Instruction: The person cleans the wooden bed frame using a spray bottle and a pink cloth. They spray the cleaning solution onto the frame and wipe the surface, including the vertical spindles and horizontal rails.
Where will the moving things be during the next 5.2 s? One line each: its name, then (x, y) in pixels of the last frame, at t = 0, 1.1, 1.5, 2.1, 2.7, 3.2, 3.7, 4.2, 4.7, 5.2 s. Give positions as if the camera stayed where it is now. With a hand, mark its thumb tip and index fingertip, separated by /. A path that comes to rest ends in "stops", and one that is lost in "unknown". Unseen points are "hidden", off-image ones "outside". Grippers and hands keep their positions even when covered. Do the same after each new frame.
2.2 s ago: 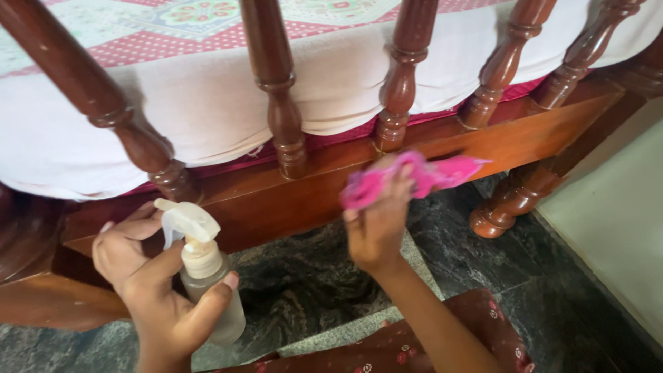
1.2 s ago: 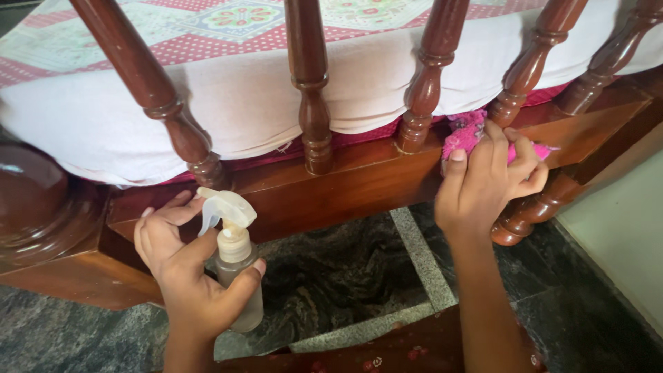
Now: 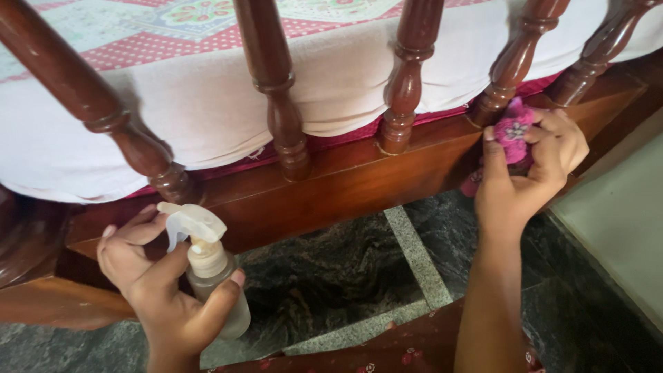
clear plastic spray bottle: (211, 270) (207, 275) (212, 269) (218, 272) (219, 278) (219, 278) (207, 273) (136, 232) (132, 238) (164, 204)
pink cloth: (514, 137) (552, 138) (612, 117) (404, 184) (404, 176) (441, 183) outside outside outside hidden
left hand: (240, 278)/(202, 241) (237, 281)/(202, 244) (240, 273)/(201, 244) (247, 275)/(207, 239) (246, 281)/(208, 246) (243, 283)/(208, 246) (228, 282)/(199, 232) (152, 250)/(146, 189) (135, 242)/(161, 188) (179, 190)/(185, 149)
right hand: (488, 128)/(509, 134) (530, 140)/(567, 126) (580, 125)/(628, 120) (355, 198)/(399, 175) (355, 202)/(397, 162) (418, 181)/(445, 167) outside unknown

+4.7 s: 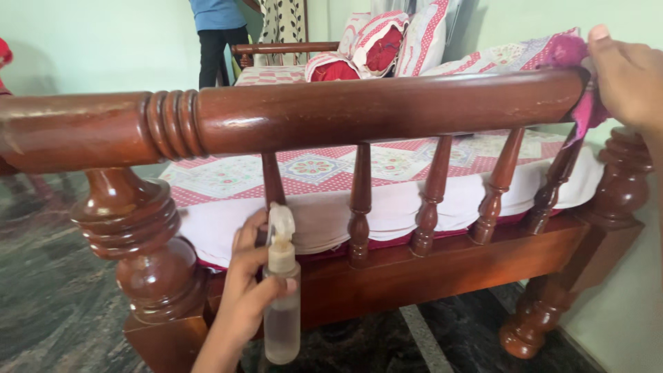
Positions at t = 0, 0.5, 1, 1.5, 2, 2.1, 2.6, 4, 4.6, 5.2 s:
clear plastic spray bottle: (282, 286) (297, 270) (294, 270) (294, 272) (289, 269) (288, 266) (297, 264) (288, 270) (295, 269) (297, 267)
pink cloth: (578, 78) (373, 86) (274, 113) (448, 90) (618, 68) (627, 67) outside (352, 110) (127, 88) (33, 102)
left hand: (288, 286)/(296, 261) (312, 260)/(308, 241) (303, 259)/(305, 250) (301, 261)/(303, 251) (295, 262)/(299, 251) (294, 263)/(298, 251) (303, 262)/(305, 249) (294, 255)/(300, 237) (294, 246)/(304, 244) (294, 245)/(303, 241)
right hand: (582, 35)/(569, 65) (333, 74)/(359, 94) (230, 70)/(277, 111) (460, 56)/(458, 79) (635, 29)/(627, 58) (637, 27)/(636, 57) outside (285, 50)/(324, 106) outside/(13, 121) outside

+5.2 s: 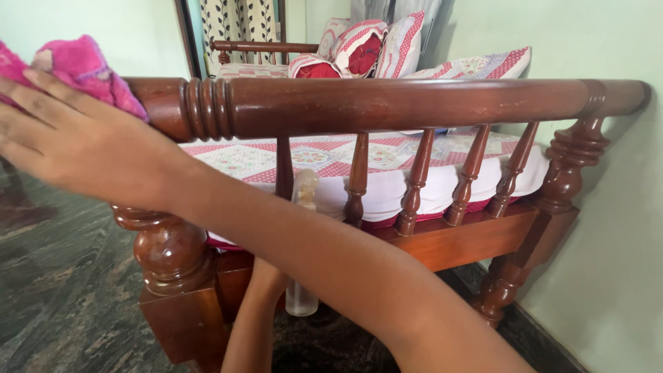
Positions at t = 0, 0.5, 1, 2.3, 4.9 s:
clear plastic spray bottle: (302, 245) (307, 217) (292, 253) (286, 247) (276, 251)
pink cloth: (75, 73) (73, 74) (73, 75) (456, 105) (633, 143)
left hand: (302, 223)/(305, 222) (306, 210)/(308, 208) (294, 224)/(293, 223) (289, 235)/(295, 233) (285, 241)/(289, 224)

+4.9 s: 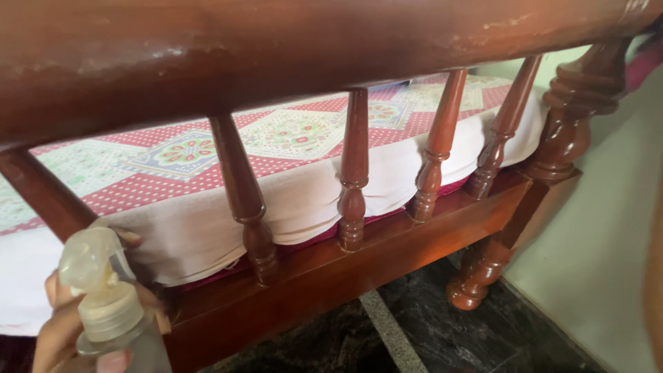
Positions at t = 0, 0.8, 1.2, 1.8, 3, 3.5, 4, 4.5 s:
clear plastic spray bottle: (116, 334) (130, 340) (116, 345) (120, 345) (138, 339) (140, 335) (135, 336) (131, 340)
pink cloth: (642, 66) (403, 243) (350, 263) (305, 287) (307, 291) (402, 261) (324, 303) (406, 261)
left hand: (127, 317)/(150, 272) (106, 364)/(158, 310) (89, 368)/(150, 292) (102, 371)/(152, 328) (132, 353)/(163, 315) (136, 346)/(162, 304) (135, 361)/(161, 322) (129, 362)/(161, 319)
right hand: outside/(636, 1) (375, 252)/(390, 228) (332, 292)/(318, 272) (286, 310)/(294, 271) (272, 340)/(293, 291) (370, 266)/(407, 235) (288, 331)/(301, 299) (398, 270)/(428, 249)

